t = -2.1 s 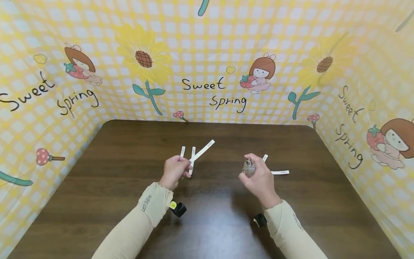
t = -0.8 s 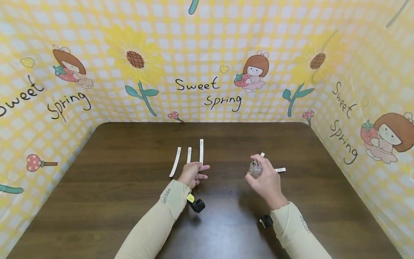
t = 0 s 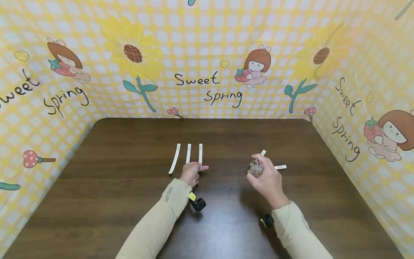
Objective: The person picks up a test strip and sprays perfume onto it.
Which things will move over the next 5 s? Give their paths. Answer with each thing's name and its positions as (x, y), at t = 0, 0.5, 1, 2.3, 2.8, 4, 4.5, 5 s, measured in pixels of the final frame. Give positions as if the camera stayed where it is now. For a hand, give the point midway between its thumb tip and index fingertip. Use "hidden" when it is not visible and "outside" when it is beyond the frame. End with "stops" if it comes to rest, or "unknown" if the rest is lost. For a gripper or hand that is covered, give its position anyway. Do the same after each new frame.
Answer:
small glass perfume bottle: (256, 168) (258, 168) (290, 171) (305, 179) (307, 180) (291, 172) (273, 164) (256, 161)
white paper test strip: (279, 167) (279, 167) (279, 167) (279, 167) (265, 163) (240, 138) (200, 145) (189, 150)
left hand: (195, 163) (195, 164) (228, 162) (242, 167) (243, 167) (228, 143) (195, 150) (172, 158)
right hand: (244, 164) (247, 164) (276, 166) (292, 173) (294, 174) (278, 166) (259, 160) (244, 156)

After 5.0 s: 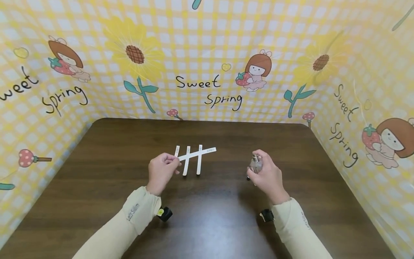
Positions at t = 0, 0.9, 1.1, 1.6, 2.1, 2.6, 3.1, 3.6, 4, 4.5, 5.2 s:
small glass perfume bottle: (256, 164) (247, 165) (248, 165) (242, 173) (239, 173) (244, 171) (249, 170) (251, 170) stops
white paper test strip: (196, 153) (202, 157) (201, 157) (205, 160) (208, 158) (190, 151) (163, 148) (158, 151) (157, 154) (161, 158) (161, 160)
left hand: (172, 160) (175, 164) (175, 164) (178, 166) (182, 166) (170, 166) (152, 166) (150, 168) stops
right hand: (244, 160) (237, 162) (238, 162) (231, 169) (229, 169) (234, 168) (238, 167) (241, 168) stops

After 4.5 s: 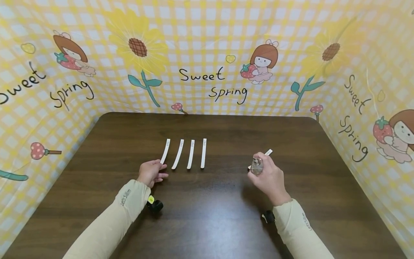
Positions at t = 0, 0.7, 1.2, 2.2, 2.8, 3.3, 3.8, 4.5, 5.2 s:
small glass perfume bottle: (257, 165) (258, 166) (263, 166) (309, 171) (320, 176) (318, 176) (317, 174) (308, 171) (284, 163)
white paper test strip: (268, 153) (268, 153) (268, 153) (268, 153) (268, 153) (259, 153) (253, 153) (244, 152) (216, 151)
left hand: (155, 163) (153, 164) (154, 163) (222, 158) (237, 161) (241, 166) unknown
right hand: (246, 163) (247, 163) (253, 162) (296, 167) (308, 172) (306, 172) (308, 169) (296, 168) (272, 160)

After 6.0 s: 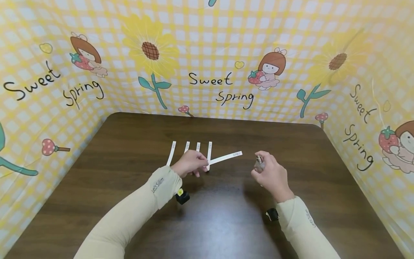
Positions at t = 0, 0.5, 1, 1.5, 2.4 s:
small glass perfume bottle: (259, 165) (259, 163) (252, 172) (252, 169) (271, 164)
white paper test strip: (225, 158) (224, 159) (218, 155) (215, 153) (180, 146)
left hand: (201, 164) (199, 165) (196, 164) (194, 166) (169, 161)
right hand: (249, 161) (248, 160) (241, 167) (241, 165) (257, 160)

